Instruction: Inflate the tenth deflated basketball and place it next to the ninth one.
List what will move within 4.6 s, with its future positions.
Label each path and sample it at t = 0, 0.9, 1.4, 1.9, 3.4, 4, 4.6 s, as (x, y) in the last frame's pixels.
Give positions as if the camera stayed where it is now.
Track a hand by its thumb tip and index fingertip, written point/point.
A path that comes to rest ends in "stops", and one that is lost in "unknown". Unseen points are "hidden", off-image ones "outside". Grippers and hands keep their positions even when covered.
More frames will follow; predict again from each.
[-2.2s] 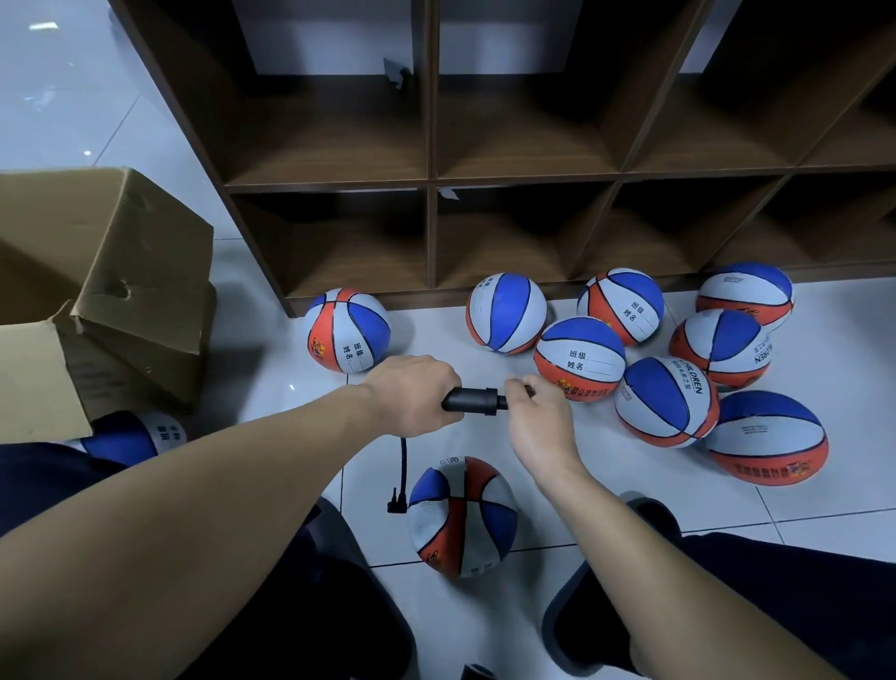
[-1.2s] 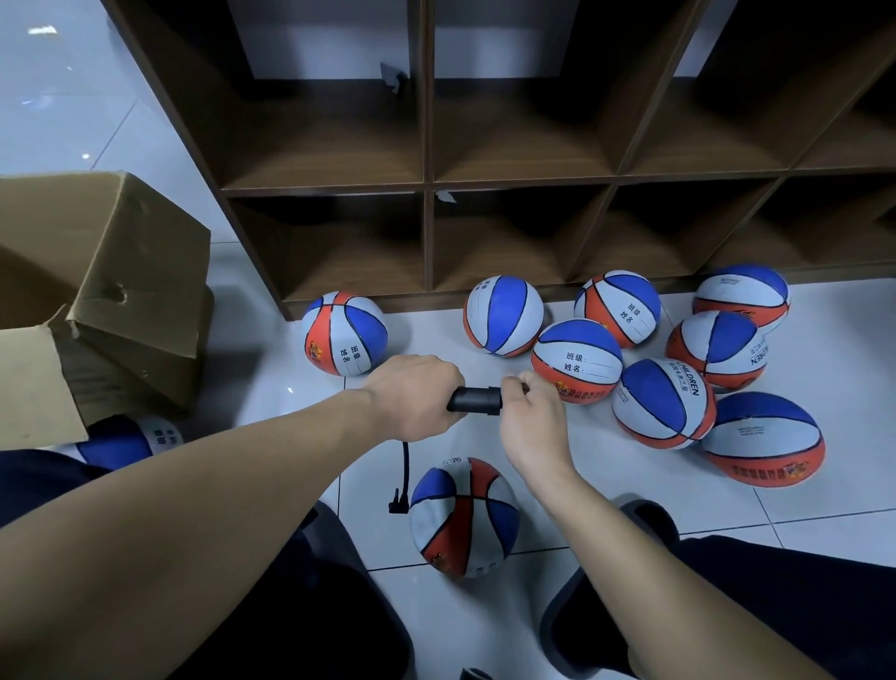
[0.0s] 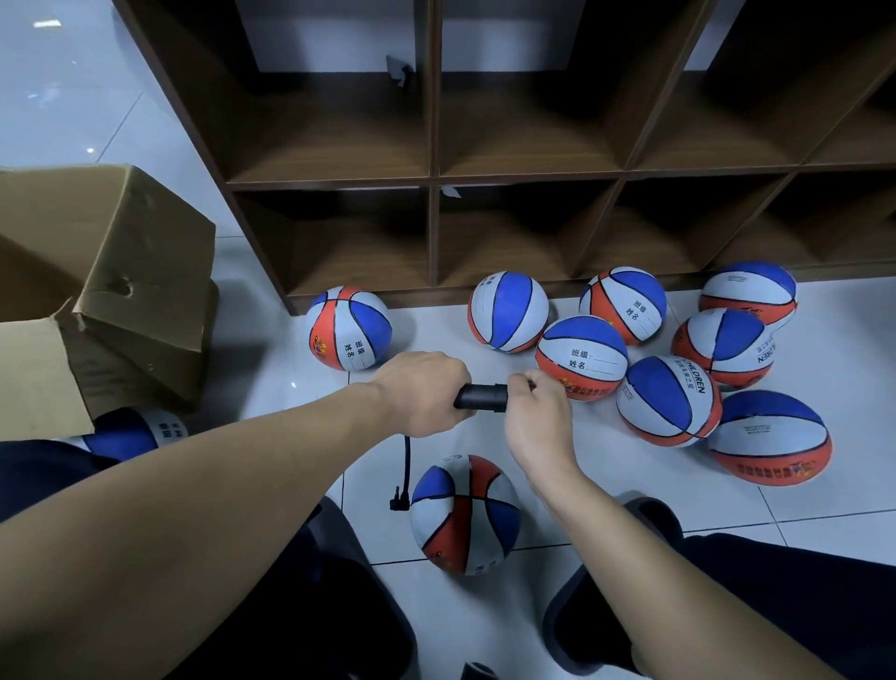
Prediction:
black hand pump with hose: (468, 397) (444, 387) (466, 392) (446, 388) (444, 390) (454, 392) (460, 393)
left hand: (471, 401)/(447, 404) (450, 396)/(425, 399) (475, 399)/(448, 400) (449, 397)/(428, 400) (442, 396)/(425, 399) (455, 395)/(434, 399) (459, 397)/(437, 401)
right hand: (520, 376)/(514, 399) (560, 371)/(561, 393) (520, 370)/(513, 391) (543, 370)/(543, 393) (551, 377)/(559, 394) (533, 380)/(534, 401) (526, 378)/(531, 398)

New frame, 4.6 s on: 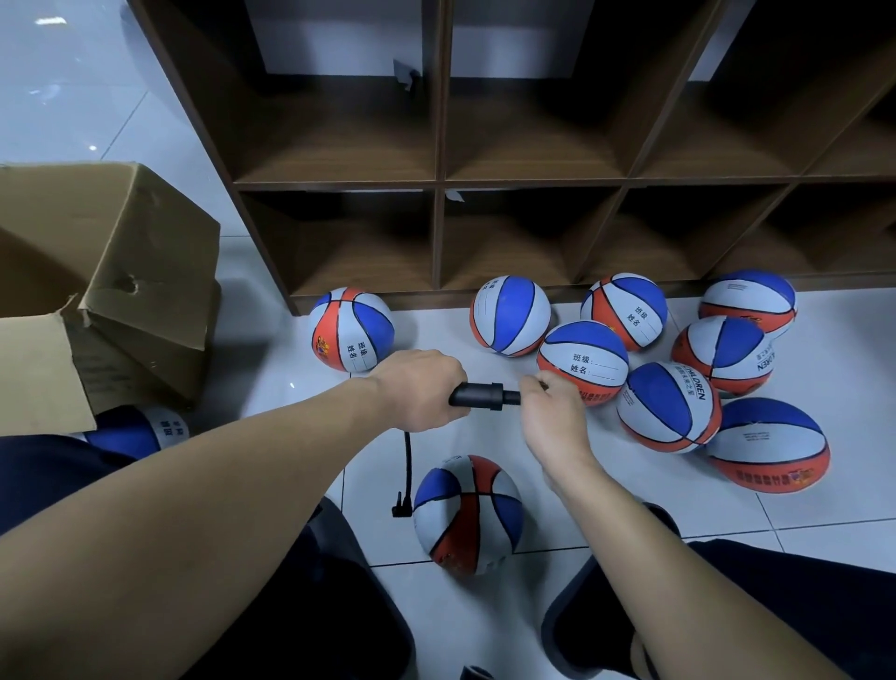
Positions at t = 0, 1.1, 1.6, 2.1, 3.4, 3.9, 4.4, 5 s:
black hand pump with hose: (463, 395) (469, 400) (425, 386) (462, 402) (463, 397) (466, 396) (435, 381) (468, 390)
left hand: (463, 399)/(441, 403) (468, 403)/(447, 405) (429, 396)/(405, 397) (470, 406)/(441, 407) (470, 404)/(447, 404) (472, 402)/(449, 403) (437, 386)/(415, 393) (472, 391)/(448, 396)
right hand: (529, 382)/(535, 401) (518, 382)/(513, 401) (560, 372)/(566, 396) (529, 384)/(522, 405) (526, 380)/(521, 402) (521, 377)/(514, 398) (576, 373)/(576, 388) (520, 369)/(513, 390)

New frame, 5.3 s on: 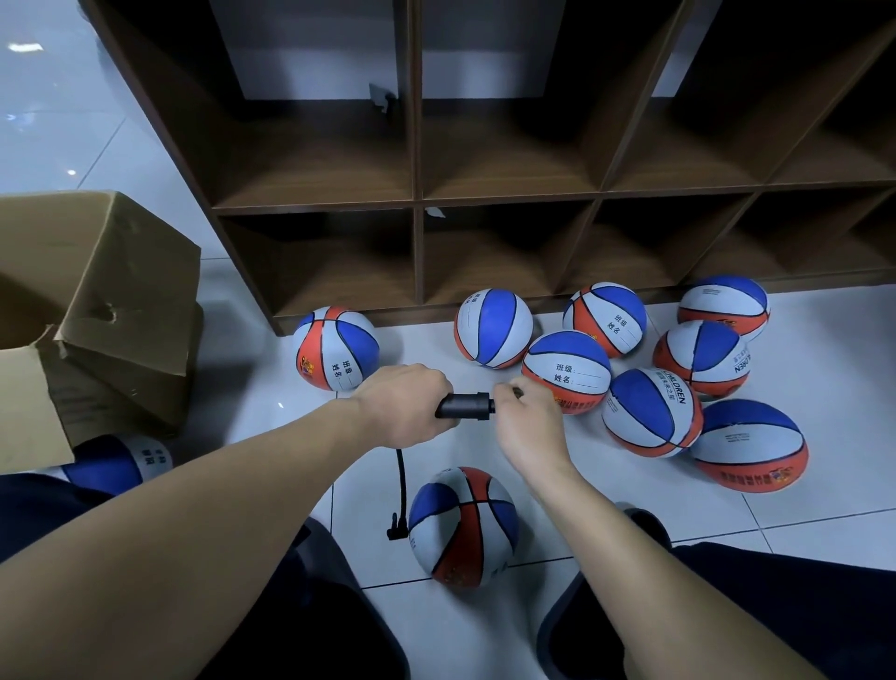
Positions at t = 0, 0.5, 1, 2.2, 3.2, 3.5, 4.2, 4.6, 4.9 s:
black hand pump with hose: (449, 407) (427, 397) (454, 408) (452, 409) (428, 399) (440, 402) (448, 410) (417, 398) (432, 405)
left hand: (455, 409)/(429, 414) (434, 406)/(407, 412) (461, 410)/(435, 414) (451, 408)/(429, 415) (431, 407)/(414, 411) (446, 406)/(428, 409) (452, 416)/(433, 416) (420, 408)/(400, 412) (437, 411)/(419, 415)
right hand: (504, 385)/(502, 406) (555, 376)/(554, 395) (506, 387)/(498, 407) (513, 391)/(513, 412) (563, 378)/(565, 394) (525, 389)/(527, 406) (504, 392)/(505, 412) (549, 371)/(549, 394) (543, 389)/(545, 407)

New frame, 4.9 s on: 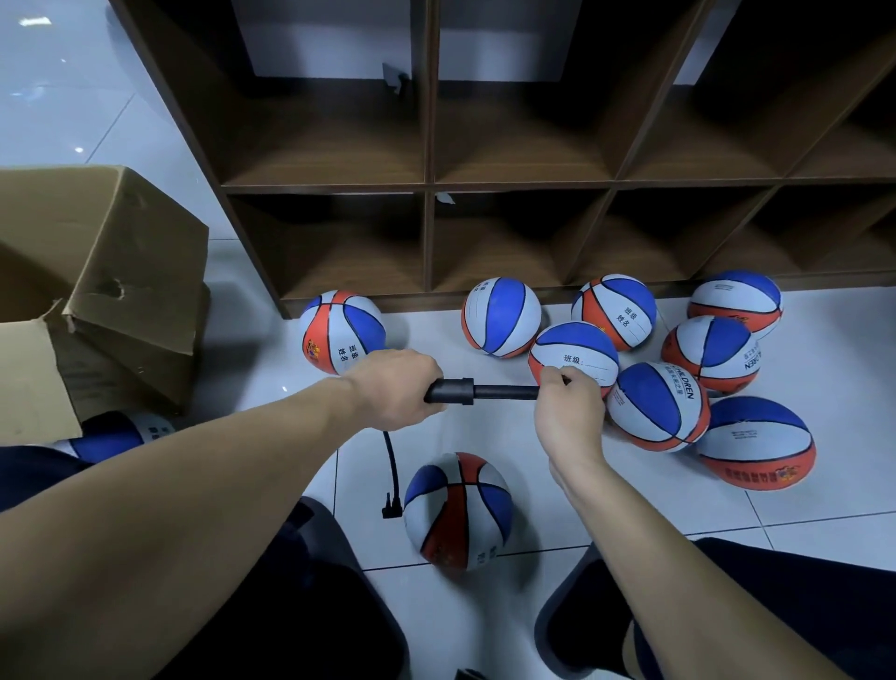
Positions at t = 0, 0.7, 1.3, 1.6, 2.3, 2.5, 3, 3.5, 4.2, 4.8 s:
black hand pump with hose: (440, 391) (459, 401) (430, 388) (439, 396) (448, 405) (431, 398) (428, 391) (451, 405) (422, 386) (457, 399)
left hand: (444, 398)/(425, 401) (462, 406)/(442, 406) (436, 399)/(417, 400) (443, 400)/(425, 400) (453, 415)/(432, 408) (436, 409)/(418, 407) (432, 403)/(416, 402) (452, 414)/(432, 412) (426, 397)/(408, 400) (459, 403)/(444, 404)
right hand: (552, 378)/(554, 396) (507, 382)/(504, 403) (570, 370)/(557, 384) (535, 388)/(540, 403) (509, 385)/(514, 408) (532, 386)/(544, 401) (551, 371)/(554, 385) (495, 383)/(499, 405) (556, 365)/(560, 382) (505, 374)/(500, 398)

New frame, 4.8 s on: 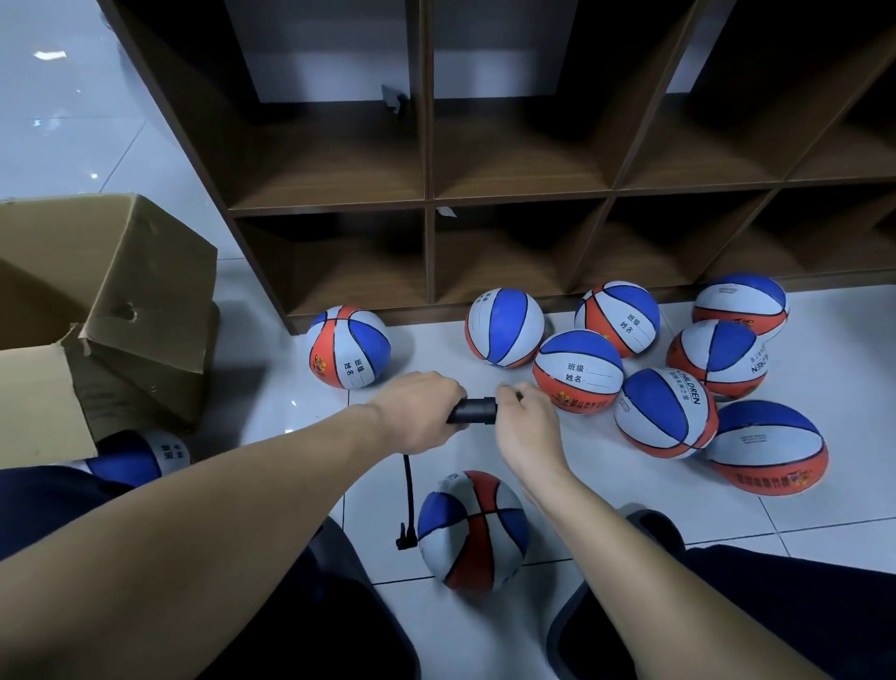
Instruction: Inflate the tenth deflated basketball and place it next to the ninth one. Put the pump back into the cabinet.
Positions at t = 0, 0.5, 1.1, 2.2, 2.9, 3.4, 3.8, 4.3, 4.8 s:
black hand pump with hose: (461, 411) (452, 407) (444, 403) (421, 394) (462, 398) (443, 383) (423, 381) (422, 406) (453, 421)
red, white and blue basketball: (473, 531) (473, 531) (473, 531) (473, 531) (473, 531) (473, 531) (465, 504) (492, 470) (499, 460)
left hand: (463, 415)/(448, 416) (458, 416)/(440, 415) (449, 409)/(431, 412) (428, 411)/(408, 412) (472, 403)/(450, 407) (445, 393)/(431, 391) (420, 391)/(406, 390) (422, 419)/(403, 420) (465, 439)/(451, 459)
right hand: (507, 384)/(502, 409) (511, 382)/(513, 405) (543, 385)/(540, 404) (560, 359)/(560, 385) (511, 372)/(504, 391) (500, 413)/(500, 427) (444, 525)/(462, 444) (475, 489)/(507, 415) (470, 486)/(509, 417)

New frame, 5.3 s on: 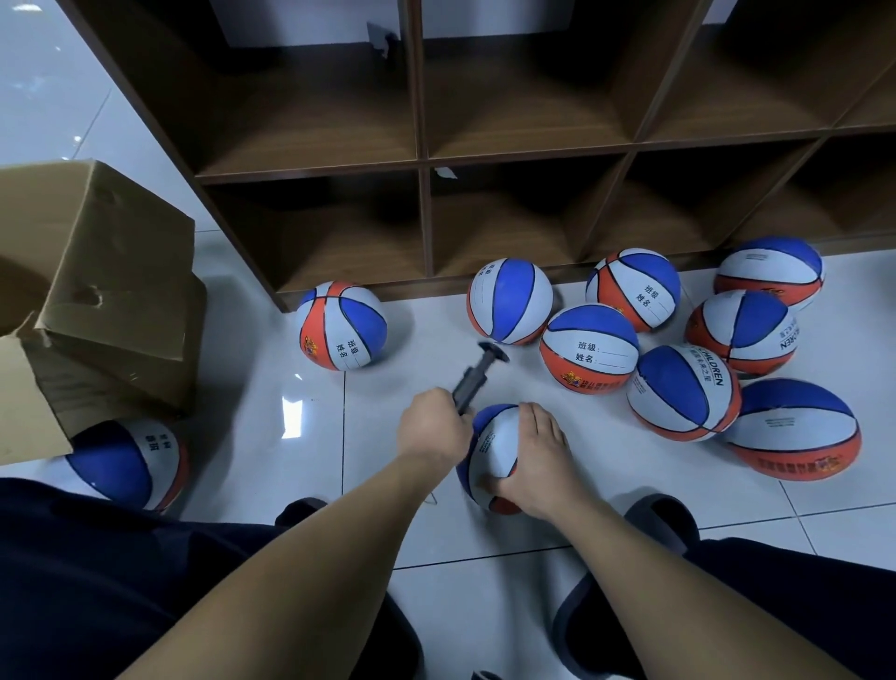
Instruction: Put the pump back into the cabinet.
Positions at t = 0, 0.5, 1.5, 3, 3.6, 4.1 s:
black hand pump with hose: (463, 393) (407, 334) (445, 304) (345, 199) (299, 33) (324, 70)
red, white and blue basketball: (504, 458) (410, 439) stops
left hand: (463, 407)/(449, 420) (416, 355)/(378, 349) (363, 323)/(373, 267) (355, 152)/(348, 179) (271, 176)/(253, 187) (304, 226)/(289, 234)
right hand: (474, 483)/(525, 406) (487, 363)/(496, 348) (496, 326)/(504, 313) (338, 249)/(336, 248) (286, 47)/(303, 72) (325, 90)/(331, 97)

